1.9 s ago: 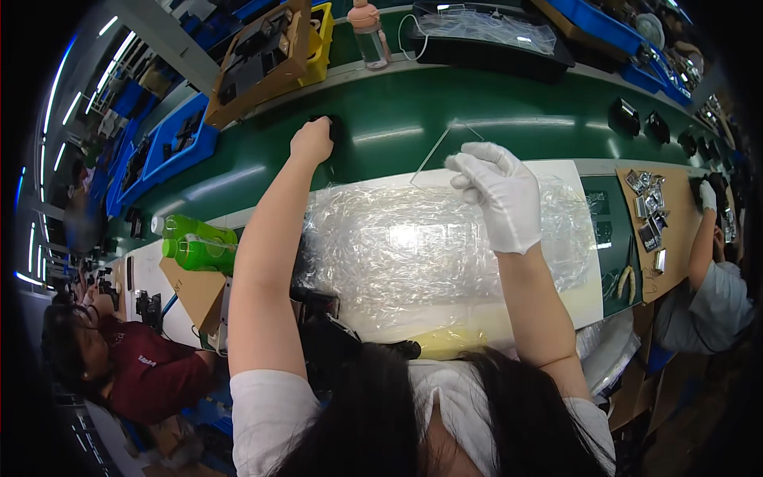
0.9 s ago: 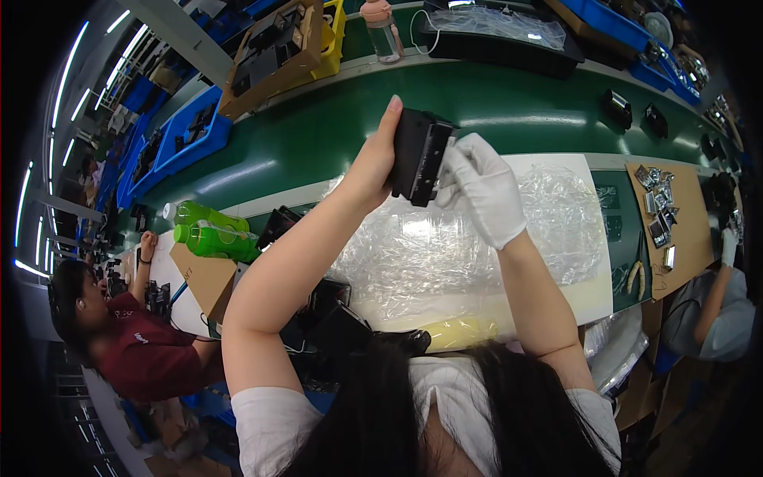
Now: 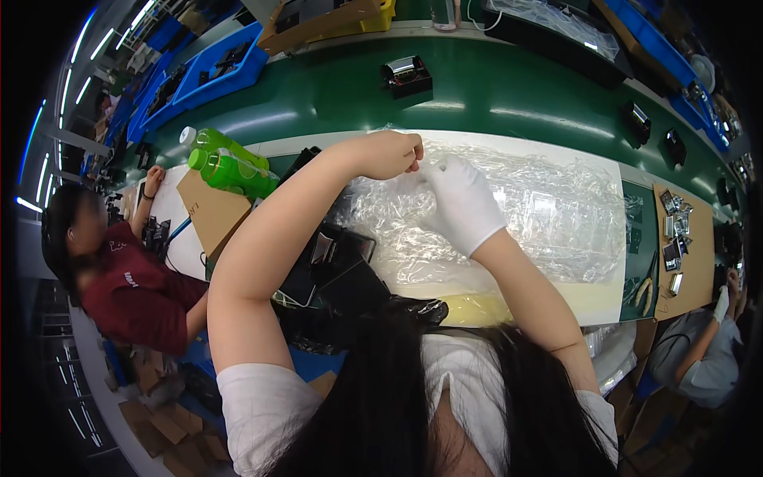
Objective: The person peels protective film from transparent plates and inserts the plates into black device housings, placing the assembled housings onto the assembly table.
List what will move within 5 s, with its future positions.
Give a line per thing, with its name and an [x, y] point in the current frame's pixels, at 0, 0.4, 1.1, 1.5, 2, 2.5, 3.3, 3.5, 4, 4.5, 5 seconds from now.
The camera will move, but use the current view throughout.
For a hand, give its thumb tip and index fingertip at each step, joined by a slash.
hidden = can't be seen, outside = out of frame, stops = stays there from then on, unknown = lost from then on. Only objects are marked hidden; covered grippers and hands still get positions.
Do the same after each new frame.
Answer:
black device housing: [354, 290] [354, 290] [372, 292] [398, 285] [444, 247] [450, 119] [402, 112] [402, 112] [402, 112] [336, 156] [442, 256]
transparent plate: hidden [427, 245] [408, 276] [431, 259] [458, 252] hidden hidden hidden hidden hidden hidden
transparent plate: hidden hidden hidden hidden hidden hidden hidden [499, 269] [514, 227] [502, 204] [503, 203]
left hand: [410, 152]/[416, 159] [404, 165]/[411, 158] [369, 330]/[369, 270] [394, 332]/[398, 256] [449, 294]/[448, 219] [468, 90]/[451, 82] [440, 170]/[444, 168] [441, 170]/[445, 167] [383, 151]/[376, 137] [343, 167]/[333, 153] [421, 210]/[448, 218]
right hand: [433, 207]/[436, 178] [440, 233]/[439, 223] [428, 255]/[426, 247] [433, 257]/[435, 257] [459, 248]/[467, 256] [471, 171]/[491, 130] [480, 244]/[484, 235] [508, 261]/[505, 255] [522, 231]/[530, 214] [526, 207]/[518, 196] [511, 189]/[505, 194]

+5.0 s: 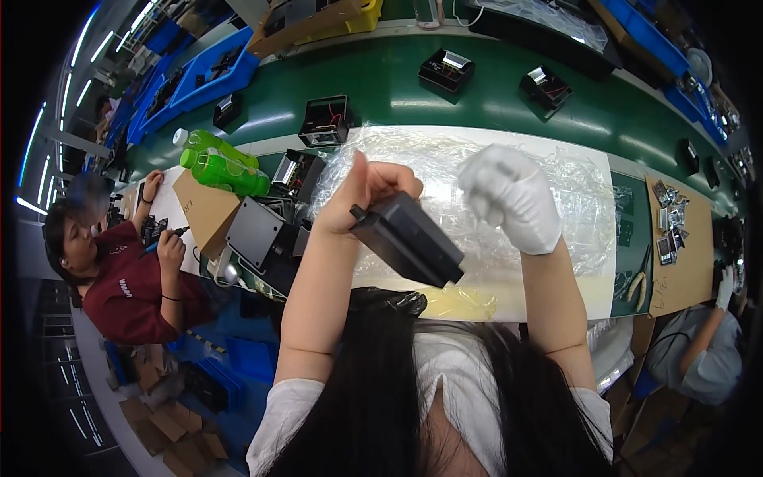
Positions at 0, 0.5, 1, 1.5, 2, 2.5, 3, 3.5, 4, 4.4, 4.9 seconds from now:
black device housing: [408, 238] [412, 182] [432, 163] [449, 153] [454, 147] [446, 145] [449, 141] [444, 150] [457, 105] [524, 65] [460, 47]
black device housing: [324, 122] [324, 122] [324, 122] [324, 122] [324, 122] [324, 122] [324, 122] [324, 122] [324, 122] [323, 115] [304, 94]
transparent plate: [465, 185] [480, 188] [461, 203] [467, 196] [469, 192] [456, 194] [454, 195] [447, 176] hidden hidden hidden
left hand: [385, 193]/[415, 202] [360, 155]/[394, 160] [390, 162]/[407, 155] [394, 149]/[413, 140] [389, 150]/[415, 137] [383, 159]/[401, 142] [376, 163]/[394, 142] [383, 159]/[403, 143] [444, 119]/[418, 103] [352, 125]/[312, 105] [319, 71]/[314, 64]
right hand: [472, 170]/[467, 176] [499, 174]/[485, 178] [491, 185]/[488, 181] [484, 188]/[484, 189] [487, 187]/[489, 192] [477, 184]/[477, 191] [474, 185]/[474, 193] [467, 169]/[467, 172] [473, 121]/[488, 116] [540, 87]/[545, 75] [481, 84]/[485, 79]

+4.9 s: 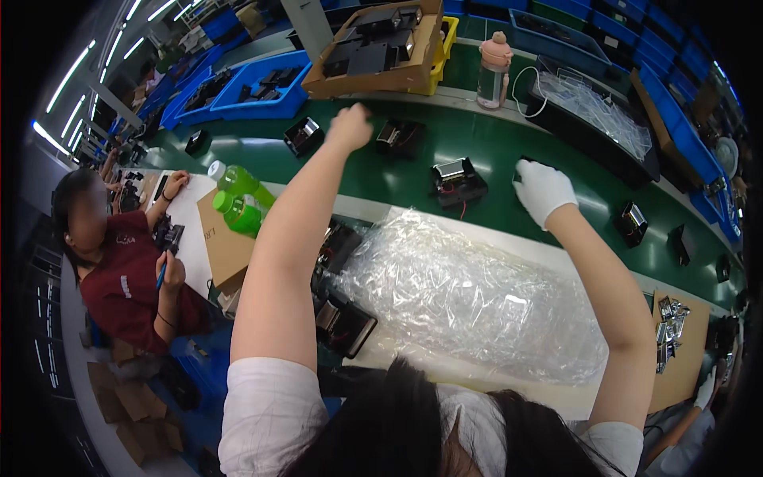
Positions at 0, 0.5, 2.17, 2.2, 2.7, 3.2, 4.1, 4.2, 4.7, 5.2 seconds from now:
black device housing: [528, 171] [577, 248] stops
black device housing: [303, 136] [294, 138] [406, 293] [406, 293] [432, 304] [470, 338] [465, 197] [449, 204] stops
black device housing: [399, 136] [382, 140] [457, 206] stops
transparent plate: hidden hidden [472, 348] [476, 345] [518, 310] [501, 321] hidden hidden hidden hidden
left hand: [368, 128]/[364, 117] [305, 152]/[305, 142] [447, 250]/[461, 245] [449, 246]/[461, 238] [450, 313]/[437, 277] [462, 233]/[469, 267] [459, 161]/[434, 135] [476, 182]/[459, 162] [487, 283]/[493, 274] [482, 280]/[494, 272]
right hand: [528, 187]/[532, 181] [394, 163]/[391, 161] [476, 340]/[479, 321] [485, 340]/[486, 322] [542, 309]/[538, 294] [516, 308]/[510, 314] [486, 312]/[496, 284] [492, 322]/[501, 289] [505, 336]/[514, 296] [521, 335]/[529, 312]

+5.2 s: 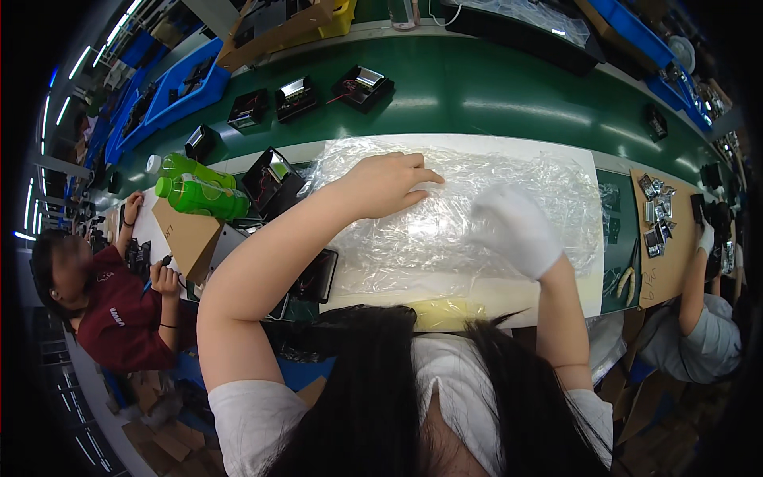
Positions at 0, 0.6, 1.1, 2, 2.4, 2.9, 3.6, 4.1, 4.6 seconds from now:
black device housing: [362, 88] [337, 93] [450, 156] [356, 93] stops
black device housing: [272, 181] [272, 181] [272, 181] [272, 181] [272, 181] [318, 184] [451, 200] [490, 191] [487, 99]
transparent plate: [467, 221] [512, 202] [504, 169] hidden hidden hidden hidden hidden hidden
transparent plate: hidden hidden hidden hidden [501, 237] [544, 232] [486, 193] [494, 197] hidden
left hand: [423, 190]/[435, 180] [326, 106]/[324, 103] [452, 80]/[455, 123] [480, 155]/[479, 154] [475, 182]/[481, 177] [328, 162]/[317, 152] [453, 116]/[438, 166] [495, 125]/[480, 167] [479, 94]/[472, 102]
right hand: [482, 237]/[482, 209] [546, 180]/[536, 171] [515, 161]/[508, 166] [511, 232]/[505, 193] [517, 241]/[518, 216] [556, 232]/[553, 230] [501, 183]/[499, 182] [479, 221]/[495, 198] [558, 212]/[567, 179]

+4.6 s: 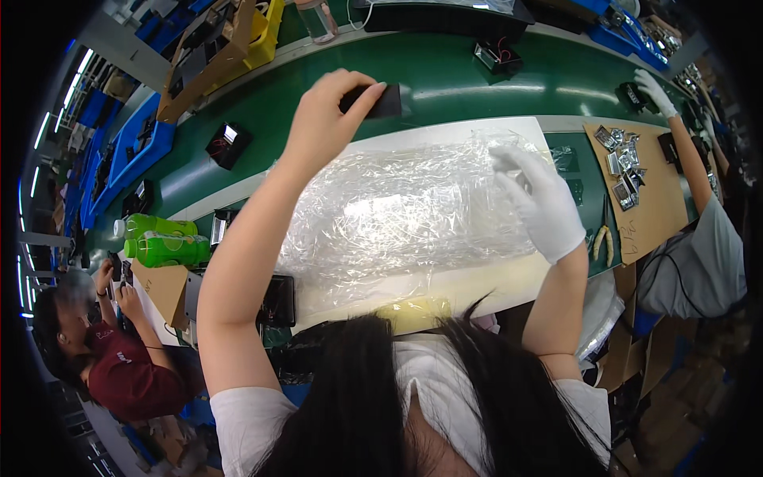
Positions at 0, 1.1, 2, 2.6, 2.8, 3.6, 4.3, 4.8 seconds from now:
black device housing: [372, 100] [161, 178] stops
black device housing: [224, 224] hidden [241, 173] [320, 205] [343, 212] [205, 169] stops
transparent plate: hidden [552, 202] [477, 202] [387, 180] [398, 188] hidden hidden hidden
left hand: [380, 93]/[377, 103] [271, 167]/[256, 177] [237, 182]/[233, 174] [323, 124]/[341, 141] [349, 129]/[369, 146] [427, 157]/[440, 152] [459, 173]/[467, 161] [430, 131]/[444, 115]
right hand: [490, 194]/[497, 155] [563, 225]/[570, 213] [495, 201]/[490, 191] [394, 171]/[387, 169] [406, 176]/[403, 176] [492, 227]/[486, 177] [502, 228]/[491, 173] [593, 244]/[598, 243]

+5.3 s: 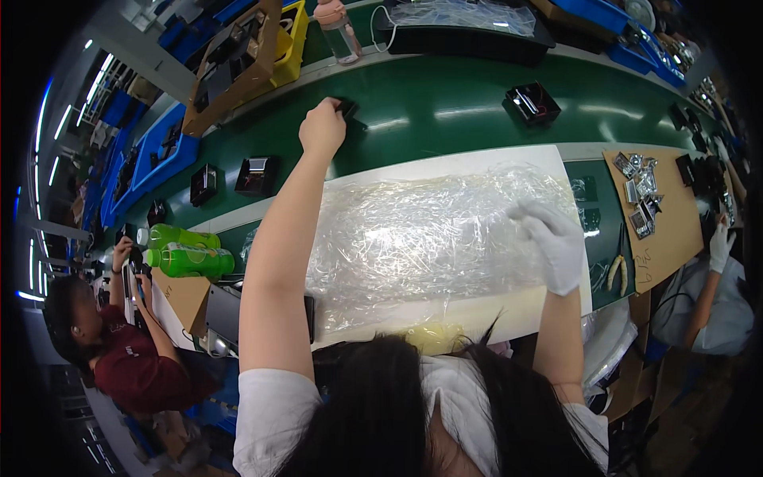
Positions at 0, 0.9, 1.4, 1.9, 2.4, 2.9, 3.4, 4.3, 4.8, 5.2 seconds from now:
black device housing: [341, 111] [433, 152] [251, 152] stops
black device housing: [532, 104] [532, 104] [532, 104] [532, 104] [454, 99] [478, 164] [464, 132] [342, 106] stops
transparent plate: [515, 221] [472, 177] hidden hidden hidden hidden hidden hidden hidden hidden
transparent plate: hidden hidden hidden [565, 263] [558, 243] [530, 174] hidden hidden hidden hidden
left hand: [351, 113]/[332, 115] [400, 97]/[423, 119] [507, 174]/[512, 170] [503, 198]/[507, 193] [479, 111]/[466, 103] [469, 103]/[498, 148] [469, 115]/[461, 132] [526, 206]/[535, 193] [539, 205]/[545, 194] [357, 244]/[331, 199]
right hand: [529, 220]/[519, 205] [479, 182]/[474, 180] [543, 242]/[531, 199] [579, 277]/[581, 268] [574, 253]/[568, 233] [537, 174]/[532, 175] [531, 186]/[519, 178] [555, 243]/[550, 197] [624, 260]/[624, 261] [626, 230]/[619, 229]

